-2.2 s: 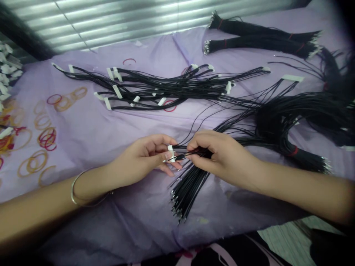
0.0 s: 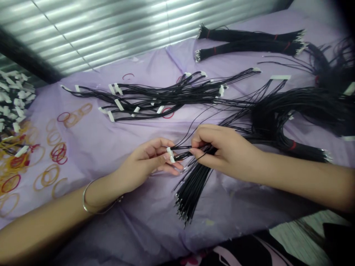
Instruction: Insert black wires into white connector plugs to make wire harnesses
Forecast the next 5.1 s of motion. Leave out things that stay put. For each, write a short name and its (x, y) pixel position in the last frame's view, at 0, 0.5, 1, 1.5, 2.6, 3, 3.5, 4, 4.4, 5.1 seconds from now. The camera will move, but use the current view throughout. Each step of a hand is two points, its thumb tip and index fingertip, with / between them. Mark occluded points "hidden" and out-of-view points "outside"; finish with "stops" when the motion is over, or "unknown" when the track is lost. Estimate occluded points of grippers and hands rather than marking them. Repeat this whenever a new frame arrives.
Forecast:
right hand: (196, 151)/(198, 152) (195, 148)/(197, 152) (193, 152)/(196, 153) (191, 158)/(189, 156) (189, 156)/(183, 154) (192, 155)/(180, 151) (190, 151)/(193, 152) (192, 150)/(194, 150) (193, 148)/(193, 149) (194, 153)/(193, 152)

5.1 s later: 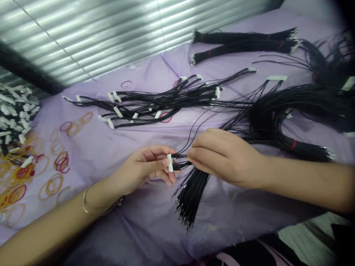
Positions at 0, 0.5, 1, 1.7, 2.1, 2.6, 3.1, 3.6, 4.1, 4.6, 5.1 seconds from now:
white connector plug with black wires attached: (170, 163) (170, 163) (170, 164) (172, 169) (165, 150) (167, 155) stops
few black wires with metal tips: (187, 157) (185, 157) (184, 158) (178, 165) hidden hidden hidden hidden hidden hidden hidden
few black wires with metal tips: hidden hidden hidden hidden hidden hidden hidden hidden (189, 186) (190, 184) (190, 170)
left hand: (170, 163)/(176, 155) (172, 165)/(177, 157) (172, 164)/(179, 159) (178, 172)/(182, 171) (167, 153)/(171, 146) (169, 155)/(175, 150) (170, 157)/(174, 148) (171, 157)/(174, 149) (171, 157)/(174, 149) (170, 156)/(174, 148) (170, 156)/(174, 151)
right hand: (191, 157)/(190, 156) (189, 159)/(187, 156) (186, 160)/(185, 156) (185, 169)/(185, 168) (188, 173)/(182, 167) (189, 165)/(183, 163) (187, 189)/(189, 193) (189, 185)/(193, 189) (190, 185)/(193, 189) (193, 184)/(193, 185) (193, 174)/(194, 173)

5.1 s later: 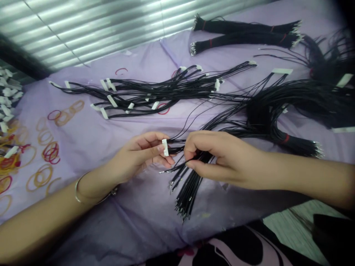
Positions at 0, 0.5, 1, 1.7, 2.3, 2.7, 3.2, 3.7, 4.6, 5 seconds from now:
few black wires with metal tips: (187, 161) (191, 143) (190, 145) stops
right hand: (191, 164)/(191, 164) (189, 147)/(192, 150) (190, 148)/(192, 151) (191, 148)/(191, 148) (192, 147)/(192, 149) (191, 147)/(193, 150) (191, 149)/(194, 151) (188, 147)/(191, 151) (190, 150)/(189, 151) (189, 147)/(191, 149)

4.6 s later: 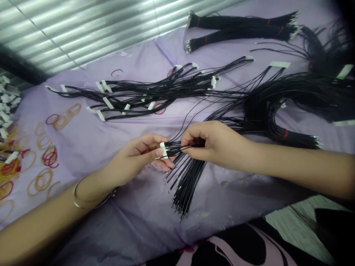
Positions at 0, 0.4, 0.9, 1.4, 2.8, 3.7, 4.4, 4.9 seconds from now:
few black wires with metal tips: (186, 147) (187, 146) (185, 146) (183, 147) (179, 148) (179, 145) (189, 139) (186, 140)
left hand: (164, 150)/(170, 145) (166, 150)/(171, 145) (166, 150)/(170, 144) (167, 155)/(172, 148) (172, 155)/(172, 152) (173, 155)/(174, 153) (168, 150)/(173, 146) (168, 151)/(174, 147)
right hand: (187, 150)/(186, 151) (186, 147)/(188, 148) (184, 148)/(187, 149) (181, 152)/(182, 152) (174, 151)/(175, 154) (175, 148)/(178, 151) (187, 142)/(185, 145) (183, 143)/(181, 145)

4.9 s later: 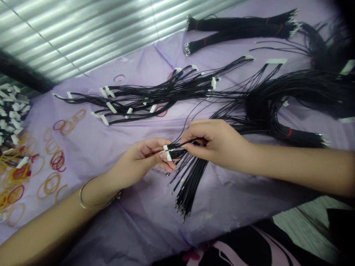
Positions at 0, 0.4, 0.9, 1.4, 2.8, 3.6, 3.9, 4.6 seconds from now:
white connector plug with black wires attached: (167, 153) (167, 153) (169, 154) (168, 153) (167, 153) (168, 156) (170, 158) (151, 139)
few black wires with metal tips: (187, 143) (187, 151) (182, 150) (189, 132) (186, 145) (179, 149) (177, 151) (195, 132)
left hand: (170, 154)/(176, 149) (171, 154)/(175, 149) (175, 157)/(179, 154) (171, 157)/(175, 147) (169, 154)/(175, 148) (173, 158)/(178, 154) (174, 158)/(176, 161) (154, 143)/(155, 131)
right hand: (185, 145)/(183, 147) (185, 149)/(180, 149) (179, 150)/(176, 152) (191, 133)/(178, 127) (188, 145)/(185, 146) (179, 153)/(180, 152) (177, 155)/(171, 150) (196, 134)/(198, 137)

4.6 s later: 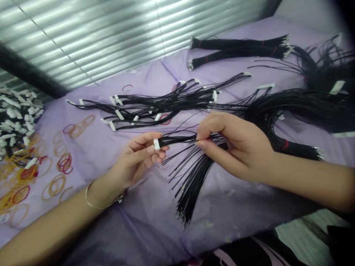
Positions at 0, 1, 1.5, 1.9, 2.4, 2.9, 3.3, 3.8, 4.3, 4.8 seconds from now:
white connector plug with black wires attached: (156, 145) (166, 157) (168, 157) (168, 157) (169, 157) (157, 147) (156, 144) (159, 153) (171, 166) (170, 165)
few black wires with metal tips: (197, 140) (184, 153) (185, 155) (183, 154) (183, 155) hidden hidden hidden hidden hidden
black wire with metal tip: hidden hidden hidden hidden hidden hidden hidden (197, 186) (189, 162) (187, 156)
left hand: (160, 149)/(161, 138) (171, 157)/(176, 158) (170, 157)/(175, 159) (171, 156)/(178, 158) (171, 156)/(177, 155) (163, 146)/(163, 148) (159, 145)/(159, 147) (163, 152)/(167, 157) (174, 166)/(181, 171) (174, 163)/(181, 171)
right hand: (198, 142)/(200, 145) (187, 153)/(186, 156) (188, 154)/(186, 156) (186, 153)/(184, 154) (183, 155)/(183, 156) (185, 163)/(176, 157) (182, 168)/(176, 161) (196, 185)/(202, 187) (192, 165)/(192, 165) (189, 158)/(191, 159)

